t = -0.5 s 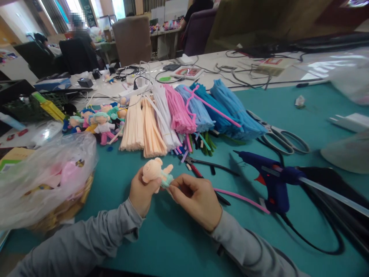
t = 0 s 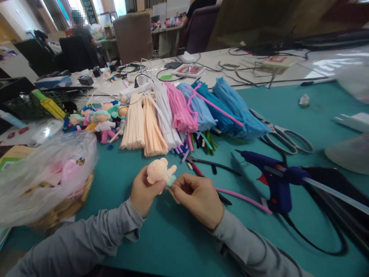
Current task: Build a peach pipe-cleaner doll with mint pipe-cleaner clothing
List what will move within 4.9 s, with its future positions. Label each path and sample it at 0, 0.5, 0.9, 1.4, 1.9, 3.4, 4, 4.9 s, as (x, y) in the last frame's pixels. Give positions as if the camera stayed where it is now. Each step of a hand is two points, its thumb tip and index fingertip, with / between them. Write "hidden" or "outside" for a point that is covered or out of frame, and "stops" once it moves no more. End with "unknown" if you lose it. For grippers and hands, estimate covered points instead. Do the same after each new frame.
peach pipe-cleaner doll: (164, 175) (162, 173) (162, 174) (168, 177) (170, 186) stops
short mint pipe-cleaner piece: (170, 182) (168, 180) (172, 178) (172, 179) (214, 241) hidden hidden outside
left hand: (166, 180)/(160, 166) (166, 176)/(158, 165) (162, 171)/(154, 163) (168, 176)/(161, 164) (162, 186)/(161, 191) unknown
right hand: (174, 186)/(177, 196) (172, 182)/(173, 188) (180, 179)/(181, 188) (180, 179)/(180, 185) (240, 247)/(229, 247) unknown

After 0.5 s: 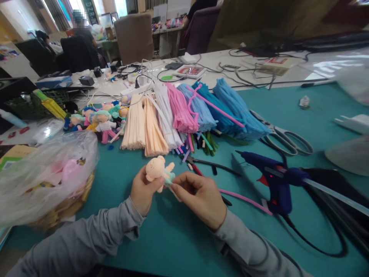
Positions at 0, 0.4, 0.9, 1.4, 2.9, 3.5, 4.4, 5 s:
peach pipe-cleaner doll: (162, 174) (163, 174) (168, 177) (170, 186) stops
short mint pipe-cleaner piece: (169, 181) (172, 178) (173, 180) (215, 242) hidden hidden outside outside
left hand: (166, 177)/(158, 165) (163, 171)/(155, 163) (169, 177)/(162, 164) (163, 186)/(162, 191) unknown
right hand: (173, 182)/(173, 189) (180, 180)/(182, 189) (181, 179)/(180, 186) (241, 248)/(229, 248) unknown

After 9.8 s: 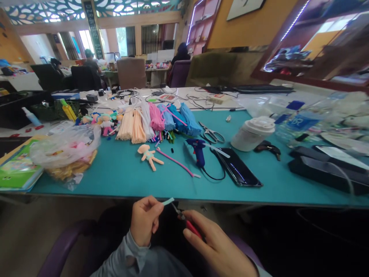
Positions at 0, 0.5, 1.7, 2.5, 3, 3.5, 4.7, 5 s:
short mint pipe-cleaner piece: (168, 201) (169, 202) (171, 204) (172, 202) (173, 201) (175, 202) (174, 193) (170, 177)
red and black cutting pliers: (187, 222) (187, 221) (188, 222) (186, 219) (189, 217) (191, 221) (188, 209) (185, 188)
left hand: (164, 199)/(156, 212) (166, 201)/(159, 213) (170, 202)/(163, 210) (171, 200)/(163, 210) (170, 198)/(161, 208) (172, 201)/(164, 209) (170, 193)/(165, 200) (167, 177)/(159, 183)
right hand: (181, 226)/(175, 218) (182, 224)/(176, 216) (182, 228)/(173, 224) (184, 227)/(175, 228) (188, 219)/(181, 203) (187, 226)/(177, 209) (187, 216)/(172, 211) (183, 192)/(176, 178)

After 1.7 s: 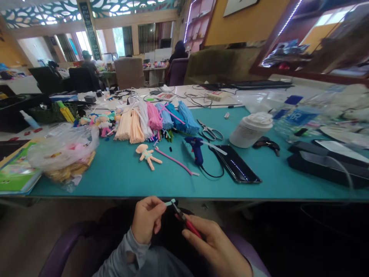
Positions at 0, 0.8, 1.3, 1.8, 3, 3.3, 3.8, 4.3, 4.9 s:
short mint pipe-cleaner piece: (170, 202) (170, 200) (171, 199) (173, 201) (172, 192) (168, 176) (158, 149) (147, 141) (142, 141)
red and black cutting pliers: (186, 220) (184, 217) (187, 215) (188, 219) (186, 208) (182, 188) (168, 157) (167, 139) (170, 147)
left hand: (168, 201)/(162, 209) (169, 199)/(162, 209) (168, 197)/(159, 207) (169, 200)/(162, 208) (168, 192)/(163, 199) (165, 176)/(157, 182) (156, 149)/(150, 157) (147, 140)/(144, 145) (142, 141)/(142, 145)
right hand: (180, 227)/(172, 222) (182, 225)/(173, 226) (186, 217)/(179, 202) (185, 224)/(176, 208) (185, 214)/(171, 209) (181, 190)/(174, 176) (167, 160)/(161, 156) (163, 141)/(163, 151) (174, 149)/(176, 149)

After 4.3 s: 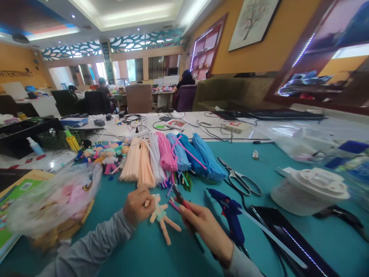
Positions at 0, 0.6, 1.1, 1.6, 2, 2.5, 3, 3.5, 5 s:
short mint pipe-cleaner piece: (155, 198) (148, 191) (150, 196) (150, 197) (149, 196) (150, 197) (150, 198) (147, 196) (158, 209)
red and black cutting pliers: (183, 204) (184, 204) (187, 204) (187, 211) (187, 199) (188, 215) (179, 202) (180, 196) (180, 196)
left hand: (155, 196)/(151, 205) (148, 191)/(147, 197) (150, 196)/(149, 200) (151, 197)/(150, 202) (150, 196)/(149, 201) (149, 197)/(149, 202) (148, 198)/(148, 202) (144, 196)/(143, 200) (157, 207)/(156, 209)
right hand: (177, 205)/(177, 217) (190, 207)/(192, 206) (189, 206)/(188, 201) (190, 212)/(186, 213) (187, 198)/(185, 194) (197, 225)/(195, 221) (179, 204)/(181, 199) (239, 268)/(237, 269) (161, 205)/(161, 212)

